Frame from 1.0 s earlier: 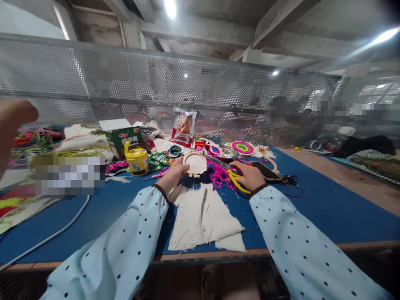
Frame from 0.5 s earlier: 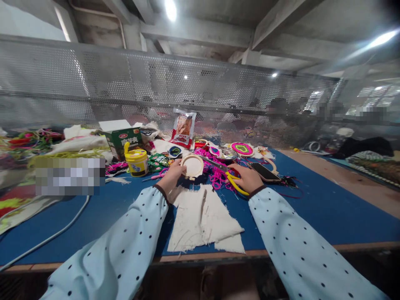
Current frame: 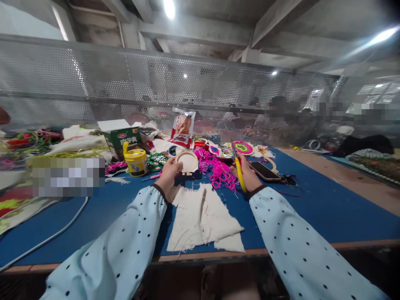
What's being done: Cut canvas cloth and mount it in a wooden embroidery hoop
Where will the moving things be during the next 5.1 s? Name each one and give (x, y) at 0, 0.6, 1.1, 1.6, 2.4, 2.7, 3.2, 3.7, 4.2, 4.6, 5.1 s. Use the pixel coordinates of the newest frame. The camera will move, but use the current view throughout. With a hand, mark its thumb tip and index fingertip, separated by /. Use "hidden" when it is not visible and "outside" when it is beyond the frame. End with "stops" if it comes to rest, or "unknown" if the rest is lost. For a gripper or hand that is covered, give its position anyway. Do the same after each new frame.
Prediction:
wooden embroidery hoop with canvas: (187, 163) (188, 160) (190, 162) (189, 164) (196, 169) (196, 168) (195, 169) (193, 170) (189, 172) (186, 172) (182, 168)
scissors with yellow and red handles: (238, 164) (225, 170) stops
left hand: (184, 163)/(181, 159) (186, 159)/(184, 157) (188, 160)/(186, 158) (187, 161)/(185, 159) (192, 160)/(190, 161) (193, 159)/(191, 161) (193, 159)/(191, 161) (194, 159)/(192, 161) (192, 160)/(192, 163) (192, 161)/(191, 164) (183, 161)/(178, 161)
right hand: (231, 166)/(237, 153) (225, 179)/(227, 165) (225, 181)/(225, 168) (224, 182)/(225, 167) (221, 182)/(222, 167) (221, 181)/(223, 166) (222, 183)/(223, 167) (223, 183)/(224, 167) (225, 182)/(224, 167) (225, 182)/(224, 168) (223, 181)/(225, 163)

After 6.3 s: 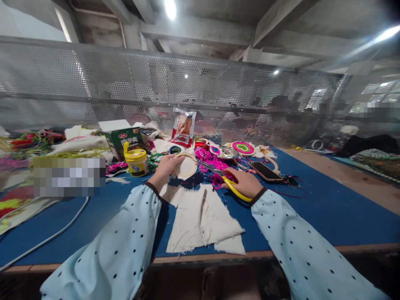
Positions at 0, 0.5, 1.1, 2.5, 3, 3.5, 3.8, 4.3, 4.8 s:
wooden embroidery hoop with canvas: (186, 167) (193, 172) (194, 177) (193, 180) (195, 169) (191, 170) (184, 158) (189, 162) (189, 176)
scissors with yellow and red handles: (222, 174) (222, 175) (221, 176) (221, 175) (237, 164) (234, 160) (235, 160) (223, 169) (224, 169)
left hand: (187, 157)/(185, 159) (195, 163)/(193, 164) (195, 167)/(194, 170) (199, 172)/(199, 174) (194, 170)/(191, 167) (193, 166)/(190, 168) (189, 164)/(187, 160) (180, 151)/(186, 158) (192, 173)/(186, 168)
right hand: (222, 185)/(224, 172) (222, 185)/(224, 171) (222, 186)/(223, 170) (222, 184)/(222, 170) (231, 169)/(241, 155) (231, 168)/(237, 157) (232, 168)/(239, 155) (220, 178)/(223, 166) (222, 176)/(225, 165)

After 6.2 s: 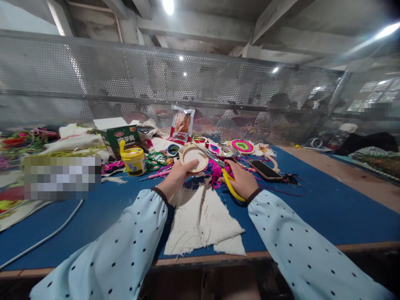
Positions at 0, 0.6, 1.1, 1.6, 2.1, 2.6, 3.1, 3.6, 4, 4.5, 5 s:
wooden embroidery hoop with canvas: (194, 160) (195, 161) (194, 161) (192, 160) (189, 161) (187, 163) (184, 162) (183, 160) (187, 160) (189, 163) (190, 168)
left hand: (201, 162)/(199, 154) (201, 163)/(200, 157) (200, 163)/(200, 157) (196, 161)/(196, 155) (193, 162)/(194, 157) (188, 164)/(191, 159) (189, 164)/(186, 161) (182, 153)/(182, 153) (186, 151)/(186, 150) (189, 155)/(189, 154) (192, 158)/(192, 158)

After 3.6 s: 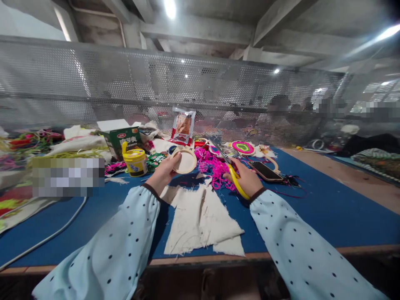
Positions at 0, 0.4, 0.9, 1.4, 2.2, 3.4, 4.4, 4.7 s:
wooden embroidery hoop with canvas: (184, 161) (187, 161) (189, 164) (190, 169) (189, 164) (189, 167) (185, 167) (183, 166)
scissors with yellow and red handles: (229, 164) (221, 167) (221, 167) (222, 168) (221, 169) (220, 173) stops
left hand: (183, 154)/(183, 154) (187, 152)/(187, 151) (190, 156)/(190, 155) (192, 159)/(193, 159) (186, 151)/(191, 155) (186, 153)/(188, 157) (185, 157)/(185, 157) (184, 154)/(184, 156)
right hand: (226, 173)/(230, 157) (224, 177)/(225, 158) (224, 177)/(224, 158) (224, 177)/(224, 159) (222, 178)/(223, 160) (219, 185)/(221, 168) stops

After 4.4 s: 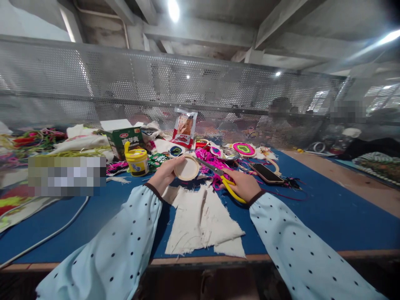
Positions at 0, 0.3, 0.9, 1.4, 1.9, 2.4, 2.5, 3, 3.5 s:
scissors with yellow and red handles: (221, 174) (219, 174) (218, 173) (219, 174) (221, 174) (221, 174) (221, 174) (226, 168) (221, 172)
right hand: (222, 184)/(222, 169) (220, 185)/(221, 169) (219, 185)/(221, 168) (221, 185)/(221, 169) (222, 186)/(222, 169) (223, 185)/(223, 170) (223, 185)/(223, 170) (225, 176)/(229, 164) (223, 182)/(223, 165)

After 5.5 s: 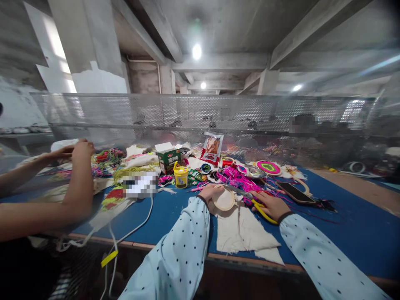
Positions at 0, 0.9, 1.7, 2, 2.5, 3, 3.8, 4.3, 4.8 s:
wooden embroidery hoop with canvas: (224, 199) (221, 196) (218, 197) (219, 196) (222, 203) (232, 194) (234, 189) (232, 188) (238, 191)
scissors with yellow and red handles: (252, 198) (255, 191) (266, 186) (266, 185) (258, 197) (278, 202) stops
left hand: (224, 184)/(226, 184) (218, 182)/(218, 184) (216, 182)/(218, 188) (221, 184)/(219, 189) (219, 194)/(218, 196) (231, 189)/(231, 191) (228, 183)/(224, 188) (227, 183)/(223, 186) (236, 197)/(232, 196)
right hand: (256, 205)/(249, 192) (259, 198)/(256, 187) (266, 192)/(269, 183) (266, 192)/(269, 182) (263, 201)/(261, 187) (243, 198)/(236, 190) (244, 188)/(245, 187) (244, 188)/(245, 190) (248, 184)/(249, 184)

